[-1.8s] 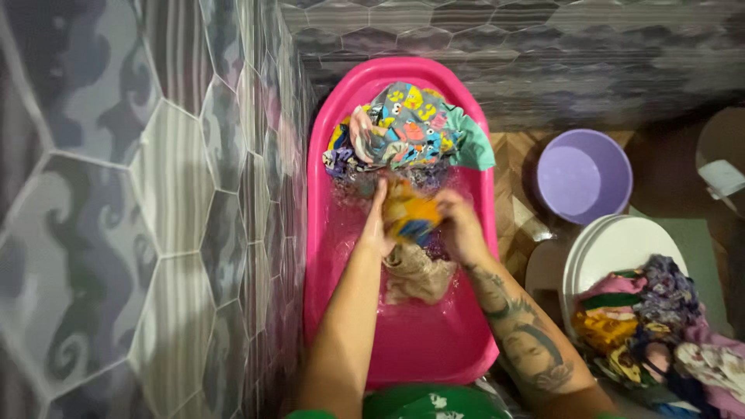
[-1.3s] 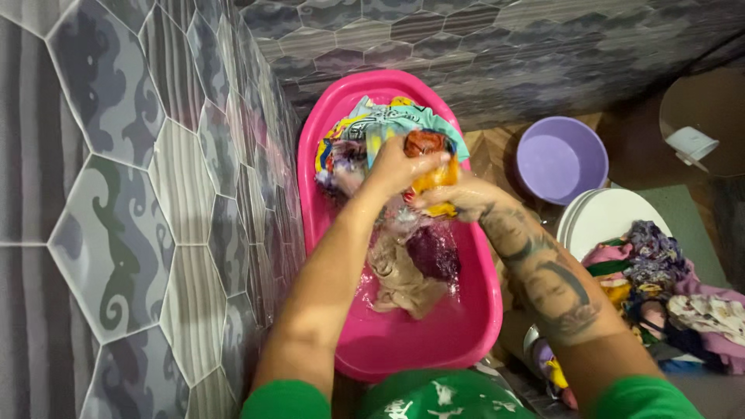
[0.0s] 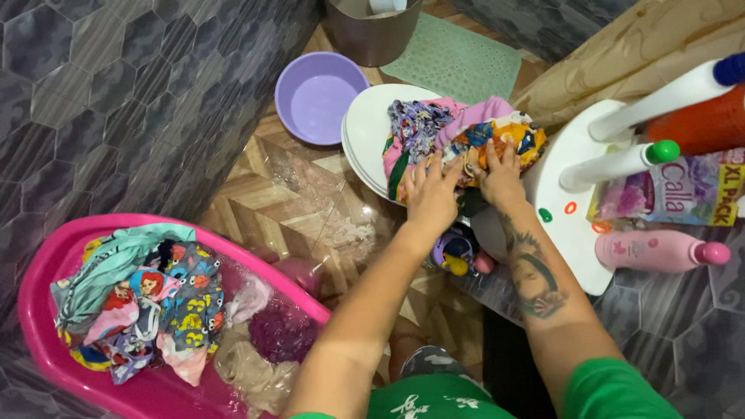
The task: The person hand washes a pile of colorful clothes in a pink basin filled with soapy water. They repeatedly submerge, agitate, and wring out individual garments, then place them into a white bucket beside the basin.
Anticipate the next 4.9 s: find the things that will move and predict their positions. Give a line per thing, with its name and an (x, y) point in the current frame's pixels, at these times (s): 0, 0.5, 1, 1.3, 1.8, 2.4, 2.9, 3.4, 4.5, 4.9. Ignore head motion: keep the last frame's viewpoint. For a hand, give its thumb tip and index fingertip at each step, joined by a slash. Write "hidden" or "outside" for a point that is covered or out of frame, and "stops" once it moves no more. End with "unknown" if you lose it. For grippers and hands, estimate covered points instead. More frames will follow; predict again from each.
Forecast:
gray cartoon-print garment: (192, 297) (192, 297) (195, 323) (168, 363) (143, 314) (159, 306) stops
pale pink and white garment: (184, 358) (184, 358) (184, 358) (184, 358) (184, 358) (250, 354) (227, 356) (218, 380) (189, 397) (211, 353)
left hand: (452, 192)/(461, 157) (315, 239)/(306, 208) (225, 363)/(199, 359) (211, 358)/(172, 363) (200, 386)/(192, 394) (224, 357)/(226, 349) (208, 380)/(202, 380) (231, 364)/(235, 358) (210, 356)/(219, 338) (225, 355)/(209, 357)
right hand: (473, 168)/(490, 137) (323, 223)/(309, 196) (214, 335)/(189, 305) (149, 370)/(144, 360) (132, 319)/(125, 286) (261, 319)/(254, 299) (239, 321)/(236, 303) outside/(219, 413) outside (244, 321)/(239, 302)

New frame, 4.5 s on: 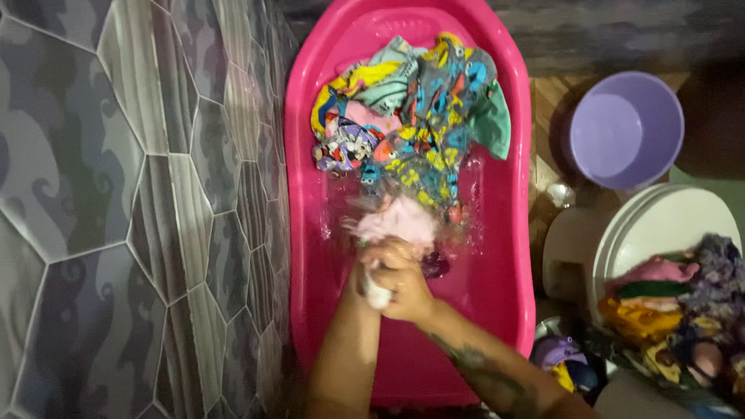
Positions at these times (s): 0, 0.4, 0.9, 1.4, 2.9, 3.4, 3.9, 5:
pale pink and white garment: (396, 236) (417, 219) (421, 248) (529, 275) outside outside outside outside
beige and maroon clothes: (433, 265) (433, 265) (433, 265) (433, 265) (433, 265) (433, 265) (433, 265) (406, 285)
left hand: (395, 213)/(403, 207) (399, 225)/(381, 207) (416, 258)/(395, 215) (527, 249)/(526, 210) outside outside (560, 312)/(607, 284) (407, 257)/(411, 247)
right hand: (366, 293)/(370, 281) (435, 223)/(445, 206) (427, 258)/(429, 238) (582, 203)/(503, 192) outside (721, 418)/outside (582, 301)/(601, 274) (416, 249)/(430, 241)

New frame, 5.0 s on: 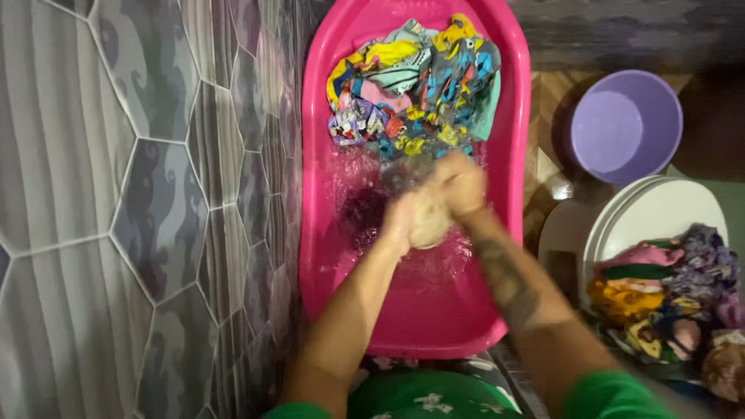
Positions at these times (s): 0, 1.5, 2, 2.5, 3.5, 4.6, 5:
beige and maroon clothes: (417, 216) (400, 221) (402, 211) (421, 221) (458, 170) outside (729, 277)
left hand: (419, 192)/(422, 189) (386, 192)/(400, 185) (396, 213)/(377, 197) (429, 227)/(404, 170) (424, 123)/(460, 123) outside (697, 317)/(722, 292)
right hand: (427, 181)/(439, 175) (358, 278)/(362, 262) (442, 231)/(444, 241) (449, 236)/(449, 226) (498, 152)/(512, 158) outside (732, 320)/outside

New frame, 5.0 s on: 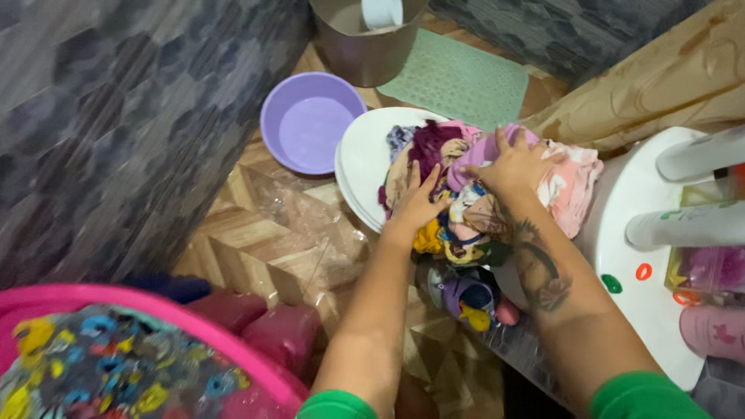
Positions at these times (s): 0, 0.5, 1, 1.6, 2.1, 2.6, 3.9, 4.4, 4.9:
gray cartoon-print garment: (134, 367) (134, 367) (134, 367) outside (234, 416) outside outside outside outside
beige and maroon clothes: (421, 161) (426, 177) stops
left hand: (452, 202)/(439, 165) (441, 207)/(441, 184) (241, 326)/(228, 307) outside outside outside outside outside (135, 418)/(155, 395)
right hand: (462, 180)/(498, 136) (477, 163)/(492, 153) (271, 320)/(256, 308) outside (229, 403)/(223, 373) outside (179, 412)/outside outside outside

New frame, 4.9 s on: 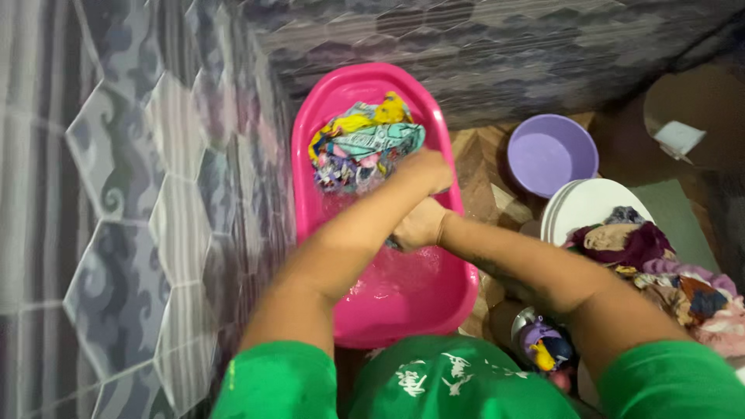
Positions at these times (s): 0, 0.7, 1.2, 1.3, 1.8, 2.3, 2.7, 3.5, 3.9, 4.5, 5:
gray cartoon-print garment: (396, 239) (659, 231) (606, 237) (603, 234) (627, 245) stops
mint green printed garment: (382, 140) (382, 140) (382, 140) (382, 140) (382, 140) (356, 146) (368, 161) (374, 236) (374, 251) (377, 227) (368, 237)
left hand: (427, 160)/(434, 162) (612, 228)/(644, 214) (579, 235)/(596, 220) (576, 233)/(594, 216) (496, 203)/(517, 188) (353, 225)/(350, 198) (343, 224)/(328, 198) (355, 238)/(331, 230) (360, 236)/(344, 227) (350, 214)/(363, 210) (347, 254)/(343, 242)
right hand: (393, 237)/(382, 224) (711, 194)/(715, 196) (587, 257)/(592, 245) (587, 267)/(586, 246) (551, 213)/(553, 202) (363, 167)/(358, 138) (377, 129)/(373, 134) (392, 221)/(401, 186) (383, 245)/(391, 213) (352, 277)/(347, 259) (396, 248)/(402, 233)

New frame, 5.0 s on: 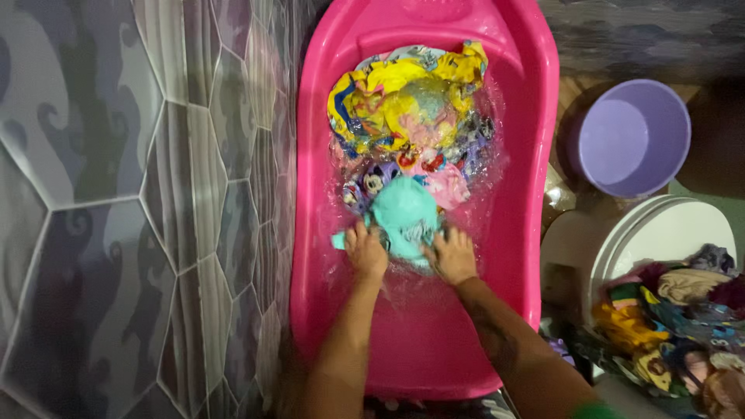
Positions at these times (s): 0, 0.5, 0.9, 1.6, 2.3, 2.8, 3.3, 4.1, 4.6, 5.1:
mint green printed garment: (403, 221) (412, 248) (408, 209) (468, 204) (465, 183) (430, 251) (655, 257) (698, 341) (713, 367) (713, 367)
purple patterned garment: (370, 186) (370, 186) (370, 186) (370, 186) (370, 186) (370, 186) (370, 186) (370, 186) (370, 186) (394, 235)
pink mermaid-print garment: (434, 177) (434, 177) (434, 177) (434, 177) (434, 177) (434, 177) (434, 177) (434, 177) (434, 177) (425, 218)
left hand: (371, 234)/(370, 218) (401, 212)/(420, 205) (405, 220)/(375, 206) (442, 202)/(424, 169) (427, 180)/(473, 171) (513, 193)/(511, 181) (629, 280)/(690, 273) (714, 384)/outside (578, 295)/(622, 268) (382, 257)/(387, 232)
right hand: (433, 247)/(445, 230) (371, 299)/(383, 295) (450, 233)/(470, 220) (560, 263)/(549, 240) (566, 242)/(546, 235) (456, 325)/(453, 320) outside (706, 377)/(742, 379) (623, 292)/(665, 263) (421, 240)/(433, 220)

